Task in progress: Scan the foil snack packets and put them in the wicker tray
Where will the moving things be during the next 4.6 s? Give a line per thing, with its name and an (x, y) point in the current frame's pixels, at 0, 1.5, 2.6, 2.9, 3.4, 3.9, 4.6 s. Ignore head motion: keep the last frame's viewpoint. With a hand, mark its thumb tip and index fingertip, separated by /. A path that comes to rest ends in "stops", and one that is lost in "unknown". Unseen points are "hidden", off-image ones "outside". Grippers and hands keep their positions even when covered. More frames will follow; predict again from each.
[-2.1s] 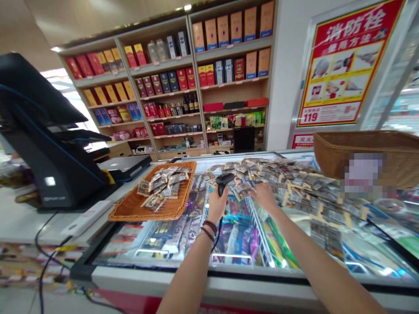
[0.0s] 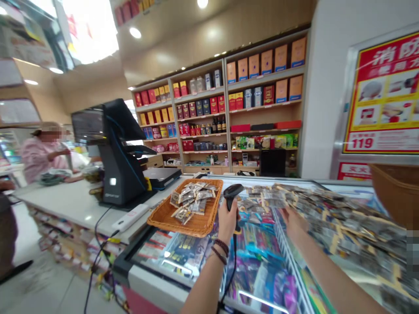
black handheld barcode scanner: (232, 194) (243, 200) (255, 206) (256, 206) (234, 193) (178, 190) (230, 195)
foil snack packet: hidden (280, 205) (279, 197) (279, 197) (267, 196) (200, 189) hidden
left hand: (237, 197)/(234, 208) (249, 202)/(245, 211) (259, 211)/(254, 220) (260, 211)/(255, 220) (239, 195)/(236, 206) (184, 191)/(181, 203) (235, 198)/(233, 208)
right hand: (282, 201)/(288, 208) (277, 210)/(279, 214) (287, 199)/(293, 207) (288, 199)/(292, 206) (273, 198)/(279, 201) (209, 189)/(213, 187) (268, 205)/(267, 208)

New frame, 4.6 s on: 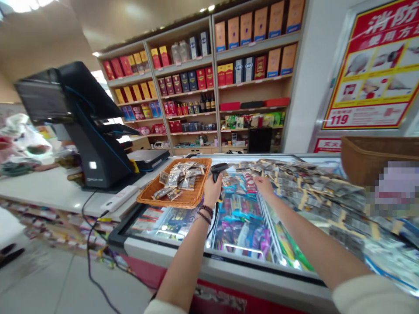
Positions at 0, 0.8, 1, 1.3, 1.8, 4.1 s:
black handheld barcode scanner: (217, 170) (229, 178) (228, 177) stops
left hand: (222, 172)/(220, 181) (233, 182)/(230, 189) (231, 181)/(229, 188) (233, 181)/(230, 188) (233, 181)/(230, 189) (233, 177)/(229, 185)
right hand: (252, 178)/(251, 181) (236, 175)/(241, 176) (245, 170)/(246, 173) (246, 170)/(247, 173) (247, 170)/(247, 172) (334, 200)/(343, 199)

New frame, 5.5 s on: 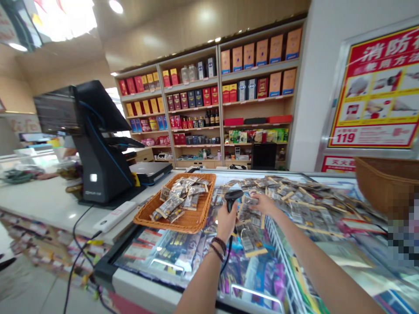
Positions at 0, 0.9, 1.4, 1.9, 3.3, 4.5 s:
black handheld barcode scanner: (232, 197) (237, 196) (236, 196) (237, 196) (173, 182) (238, 196)
foil snack packet: (247, 201) (254, 195) (254, 190) (255, 191) (203, 181) hidden
left hand: (238, 199)/(234, 211) (242, 202)/(239, 212) (241, 202)/(237, 211) (242, 202)/(238, 212) (178, 184)/(176, 194) (242, 200)/(239, 209)
right hand: (248, 204)/(252, 198) (252, 198)/(254, 194) (255, 197)/(258, 194) (256, 197)/(259, 195) (212, 183)/(212, 177) (262, 211)/(266, 204)

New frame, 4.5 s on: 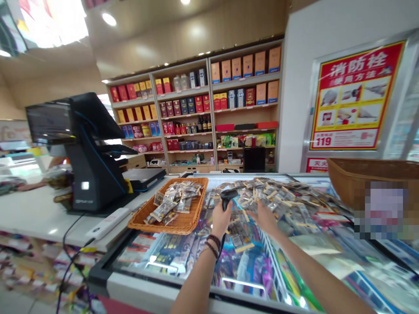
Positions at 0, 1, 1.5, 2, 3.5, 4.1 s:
black handheld barcode scanner: (227, 197) (231, 197) (229, 196) (181, 186) (224, 199) (231, 198)
foil snack packet: (249, 203) (248, 198) (247, 195) (219, 188) hidden hidden
left hand: (231, 200)/(228, 209) (235, 204)/(231, 212) (234, 202)/(230, 211) (185, 185)/(183, 197) (229, 199)/(226, 209) (235, 203)/(231, 213)
right hand: (250, 210)/(254, 203) (245, 199)/(248, 197) (248, 198)/(250, 197) (219, 185)/(221, 187) unknown

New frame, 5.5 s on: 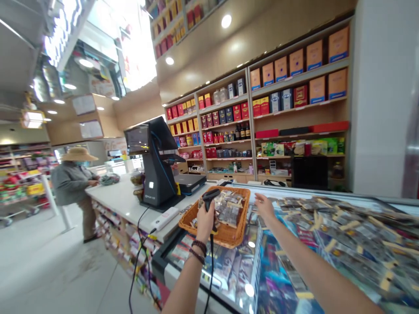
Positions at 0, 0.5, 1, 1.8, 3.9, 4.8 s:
black handheld barcode scanner: (210, 197) (246, 200) (287, 224) (294, 225) (222, 199) (269, 214)
foil snack packet with yellow edge: (300, 274) (300, 274) (306, 241) (317, 224) hidden (225, 224)
foil snack packet: hidden hidden hidden hidden (270, 220) (277, 212)
left hand: (215, 198)/(213, 210) (253, 203)/(249, 215) (296, 228)/(287, 239) (302, 234)/(292, 244) (229, 203)/(225, 215) (275, 220)/(271, 227)
right hand: (254, 199)/(254, 197) (286, 244)/(286, 235) (311, 240)/(313, 234) (325, 225)/(322, 221) (281, 216)/(280, 217) (275, 215)/(279, 217)

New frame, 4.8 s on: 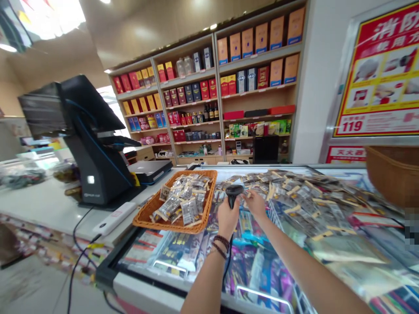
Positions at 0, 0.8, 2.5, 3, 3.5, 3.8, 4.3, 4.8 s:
black handheld barcode scanner: (233, 193) (249, 196) (162, 186) (223, 182) (256, 192) (253, 195) (260, 197) (261, 200)
foil snack packet: (241, 188) (259, 192) (198, 188) hidden hidden hidden hidden hidden
foil snack packet: hidden hidden hidden hidden (279, 203) (271, 189) (271, 186) (275, 187)
left hand: (238, 197)/(235, 204) (251, 205)/(248, 210) (167, 190)/(167, 199) (228, 187)/(224, 198) (262, 197)/(257, 207) (260, 201)/(256, 209) (265, 205)/(260, 212) (263, 208)/(260, 214)
right hand: (239, 192)/(243, 192) (261, 193)/(262, 194) (214, 178)/(217, 179) (302, 189)/(304, 192) (283, 203)/(291, 203) (268, 192)/(272, 192) (271, 191)/(276, 190) (271, 192)/(278, 190)

